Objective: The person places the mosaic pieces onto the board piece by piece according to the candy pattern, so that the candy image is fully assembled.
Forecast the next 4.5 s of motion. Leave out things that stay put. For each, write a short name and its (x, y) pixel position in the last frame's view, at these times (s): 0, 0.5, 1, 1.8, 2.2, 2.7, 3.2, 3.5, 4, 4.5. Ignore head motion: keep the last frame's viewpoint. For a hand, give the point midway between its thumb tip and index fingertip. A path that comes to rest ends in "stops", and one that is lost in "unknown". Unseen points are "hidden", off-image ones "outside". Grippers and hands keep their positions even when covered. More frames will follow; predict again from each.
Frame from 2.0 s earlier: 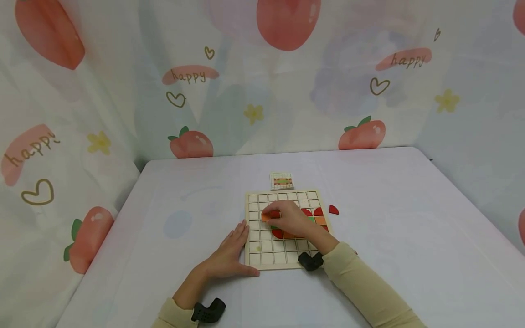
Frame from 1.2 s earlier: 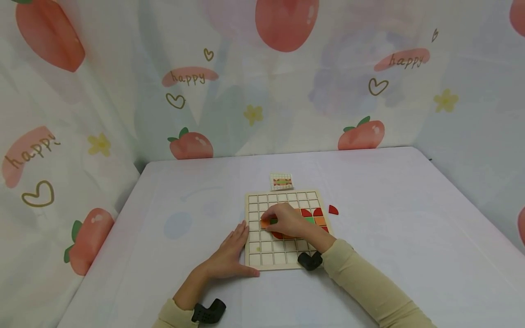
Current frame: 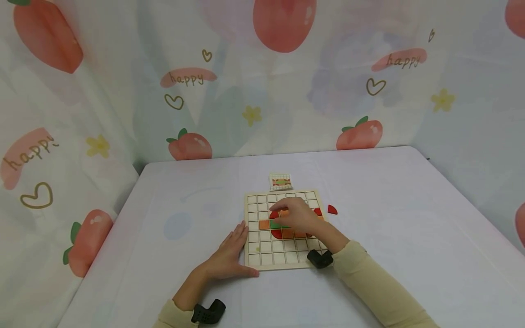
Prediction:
red quarter-circle mosaic tile: (332, 210) (332, 210) (332, 210) (334, 207) (332, 206) (333, 204) (320, 203) (309, 203) (296, 206) (283, 208)
right hand: (281, 215) (311, 206) (335, 204) (339, 207) (338, 206) (338, 205) (326, 203) (314, 205) (302, 207) (290, 210)

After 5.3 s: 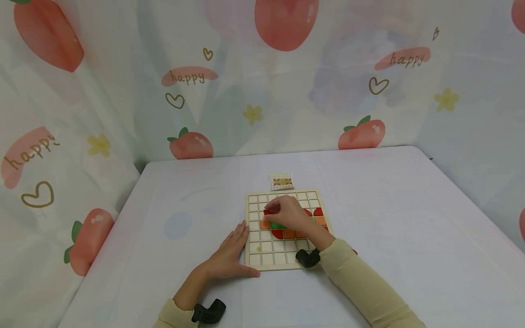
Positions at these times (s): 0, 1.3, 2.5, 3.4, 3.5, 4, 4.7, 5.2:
right hand: (273, 214) (270, 215) (270, 213) (282, 218) (286, 219) (307, 222) (346, 242) (353, 250)

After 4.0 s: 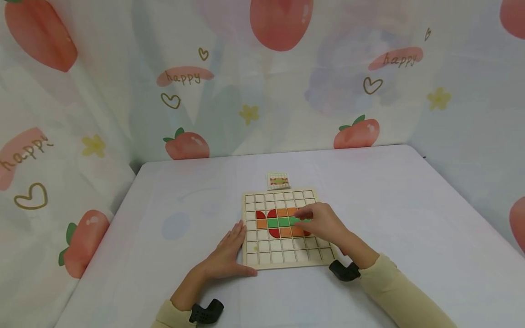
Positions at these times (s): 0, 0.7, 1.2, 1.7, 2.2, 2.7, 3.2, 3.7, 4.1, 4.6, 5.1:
red quarter-circle mosaic tile: (347, 249) (347, 249) (345, 249) (344, 243) (341, 241) (341, 237) (342, 240) stops
right hand: (304, 220) (342, 240) (349, 248) (350, 244) stops

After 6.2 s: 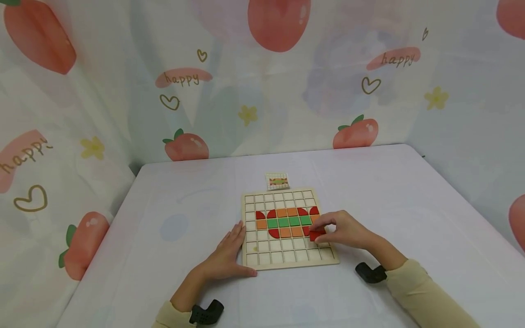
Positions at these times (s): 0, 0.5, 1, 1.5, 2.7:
red quarter-circle mosaic tile: (316, 235) (292, 234) (274, 236) (264, 233) hidden
right hand: (320, 235) (298, 235) (280, 236) (270, 233) unknown

